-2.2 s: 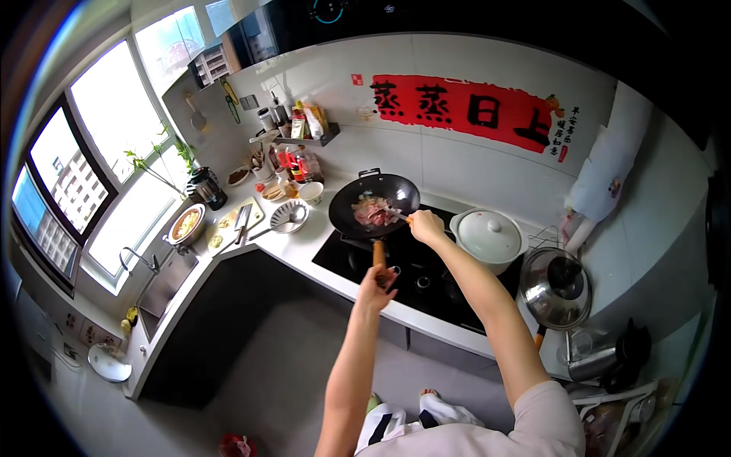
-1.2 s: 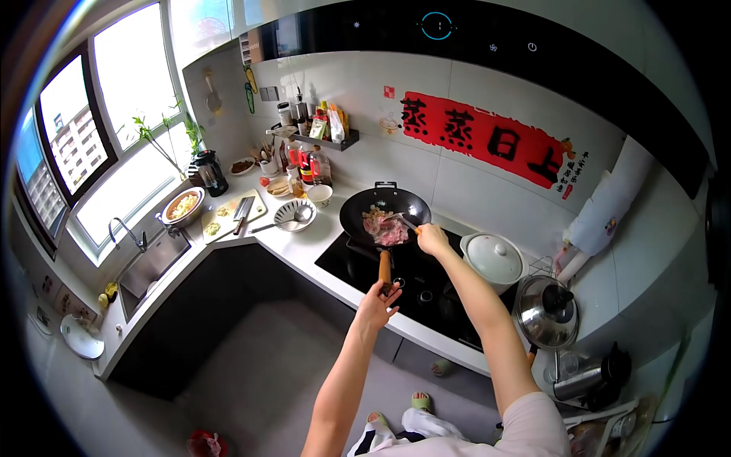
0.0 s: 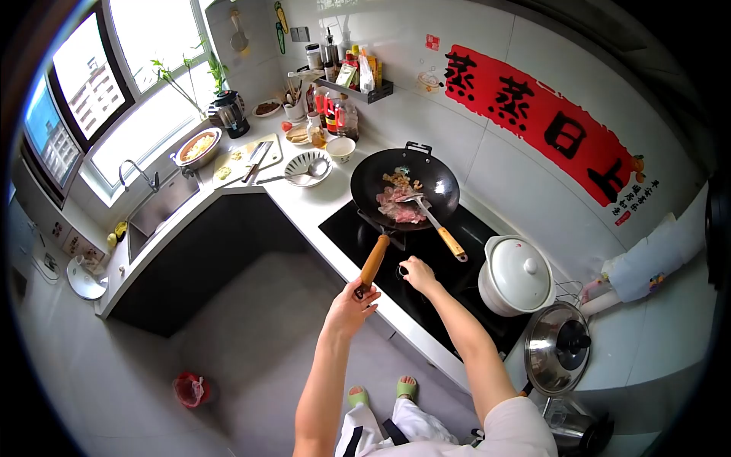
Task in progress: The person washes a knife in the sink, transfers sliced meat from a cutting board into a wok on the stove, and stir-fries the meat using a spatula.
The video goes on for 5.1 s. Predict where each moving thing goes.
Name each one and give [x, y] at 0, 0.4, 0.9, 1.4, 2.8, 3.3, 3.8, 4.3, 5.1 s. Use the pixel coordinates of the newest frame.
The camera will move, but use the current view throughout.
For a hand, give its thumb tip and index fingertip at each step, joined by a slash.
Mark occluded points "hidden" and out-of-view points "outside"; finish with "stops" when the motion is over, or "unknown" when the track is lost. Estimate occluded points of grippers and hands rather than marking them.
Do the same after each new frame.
metal spatula with wooden handle: [434, 222] [434, 222] [444, 216] [430, 202] [440, 203] [443, 206] [424, 193] [442, 208] [440, 202]
sliced meat: [400, 205] [400, 205] [408, 206] [402, 197] [398, 209] [392, 198] [395, 190] [411, 209] [403, 202]
left hand: [358, 278]/[365, 288] [359, 279]/[365, 289] [370, 280]/[372, 287] [370, 282]/[374, 287] [374, 263]/[387, 271] [371, 264]/[384, 271] [377, 258]/[389, 266] [381, 257]/[391, 260] [375, 256]/[383, 257]
right hand: [404, 277]/[401, 264] [402, 275]/[405, 260] [465, 234]/[464, 234] [440, 214]/[439, 213] [448, 209]/[450, 208] [459, 213]/[457, 210] [430, 200]/[430, 200] [461, 210]/[457, 208] [452, 209]/[456, 213]

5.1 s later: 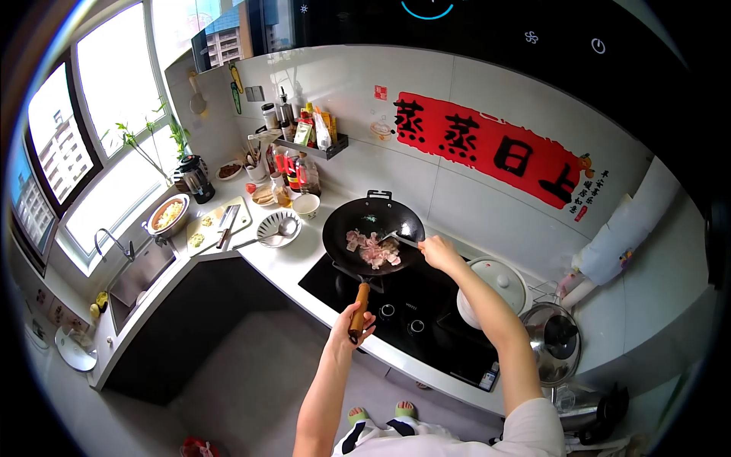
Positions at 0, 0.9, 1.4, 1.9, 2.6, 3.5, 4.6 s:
metal spatula with wooden handle: [408, 242] [382, 227] [421, 247] [380, 227] [415, 247] [394, 233] [384, 243]
sliced meat: [375, 249] [365, 237] [383, 251] [377, 245] [371, 247] [367, 235] [373, 248]
right hand: [421, 248]/[425, 250] [394, 237]/[392, 233] [445, 248]/[442, 244] [393, 238]/[390, 232] [446, 266]/[441, 252] [404, 244]/[405, 241] [402, 248]/[397, 242]

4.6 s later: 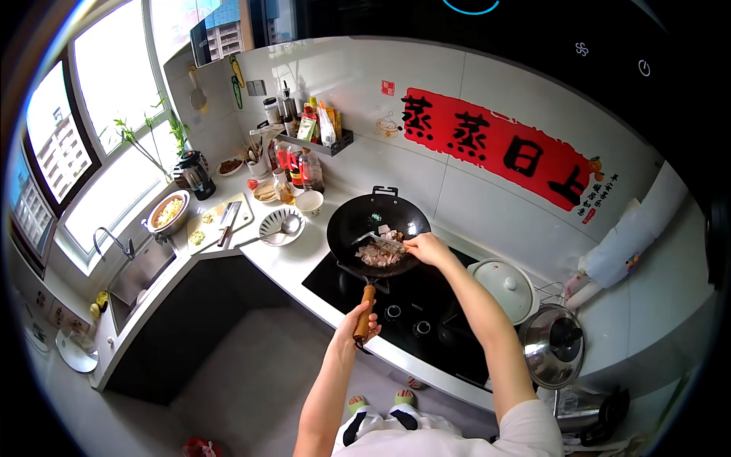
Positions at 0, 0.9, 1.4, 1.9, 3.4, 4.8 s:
metal spatula with wooden handle: [392, 243] [410, 259] [388, 225] [426, 250] [421, 248] [426, 236]
sliced meat: [380, 249] [372, 239] [370, 236] [386, 253] stops
right hand: [409, 248]/[405, 243] [426, 263]/[426, 261] [405, 243]/[402, 235] [444, 250]/[441, 247] [439, 250]/[444, 250] [457, 241]/[445, 240]

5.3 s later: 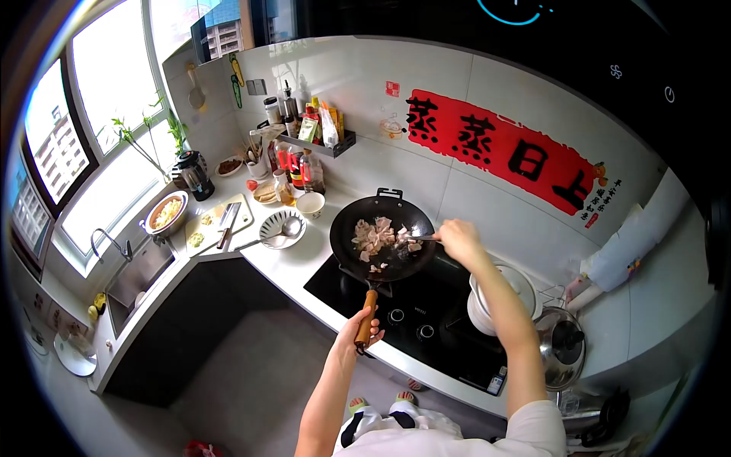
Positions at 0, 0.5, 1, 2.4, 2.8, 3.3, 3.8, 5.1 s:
metal spatula with wooden handle: [424, 238] [421, 229] [387, 223] [401, 236] [421, 230] [396, 236] [410, 216] [405, 232]
right hand: [440, 238]/[443, 239] [440, 228]/[439, 230] [403, 225]/[401, 224] [412, 237]/[417, 235] [437, 227]/[437, 229] [405, 240]/[411, 241] [424, 215]/[424, 218] [424, 246]/[418, 239]

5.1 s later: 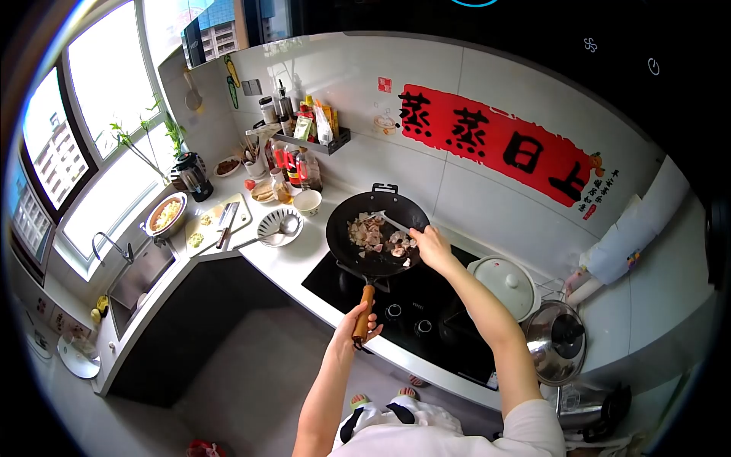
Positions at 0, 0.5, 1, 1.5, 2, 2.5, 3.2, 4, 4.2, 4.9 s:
metal spatula with wooden handle: [400, 226] [442, 234] [442, 237] [397, 228] [397, 242] [402, 258] [403, 253] [405, 223] [385, 217] [435, 246]
sliced meat: [376, 235] [391, 248] [379, 242] [368, 230] [374, 243] [384, 243] [381, 244] [372, 237] [373, 239] [376, 253]
right hand: [419, 240]/[413, 234] [468, 233]/[462, 234] [468, 239]/[464, 239] [415, 244]/[409, 237] [418, 253]/[409, 246] [426, 263]/[419, 260] [430, 259]/[418, 251] [419, 228]/[425, 232] [404, 223]/[403, 223] [466, 251]/[455, 250]

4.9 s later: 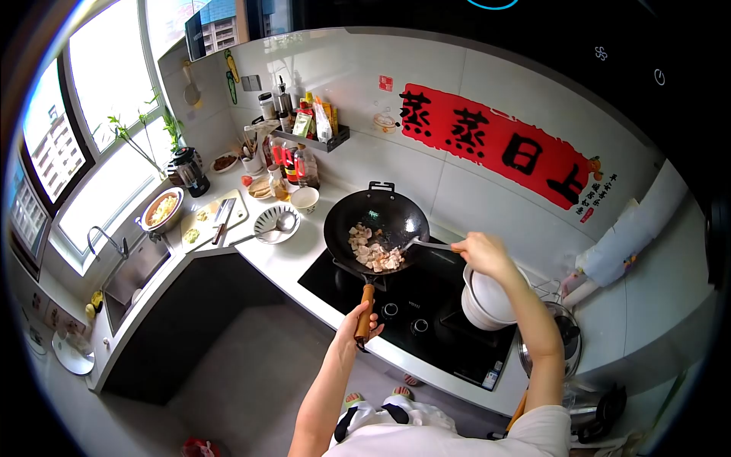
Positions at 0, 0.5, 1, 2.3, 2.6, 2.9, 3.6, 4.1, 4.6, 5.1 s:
metal spatula with wooden handle: [434, 246] [401, 234] [390, 244] [415, 251] [400, 242] [429, 242] [403, 260] [378, 250] [402, 254] [399, 232]
sliced meat: [375, 251] [368, 231] [375, 242] [381, 249] [380, 242] [381, 243] [379, 238] [375, 231] [373, 232] [366, 232]
right hand: [464, 251]/[454, 249] [416, 244]/[411, 241] [411, 253]/[404, 246] [435, 255]/[427, 253] [417, 255]/[411, 249] [456, 247]/[448, 244] [425, 263]/[420, 261] [394, 255]/[391, 254] [424, 256]/[419, 252] [417, 237]/[418, 241]

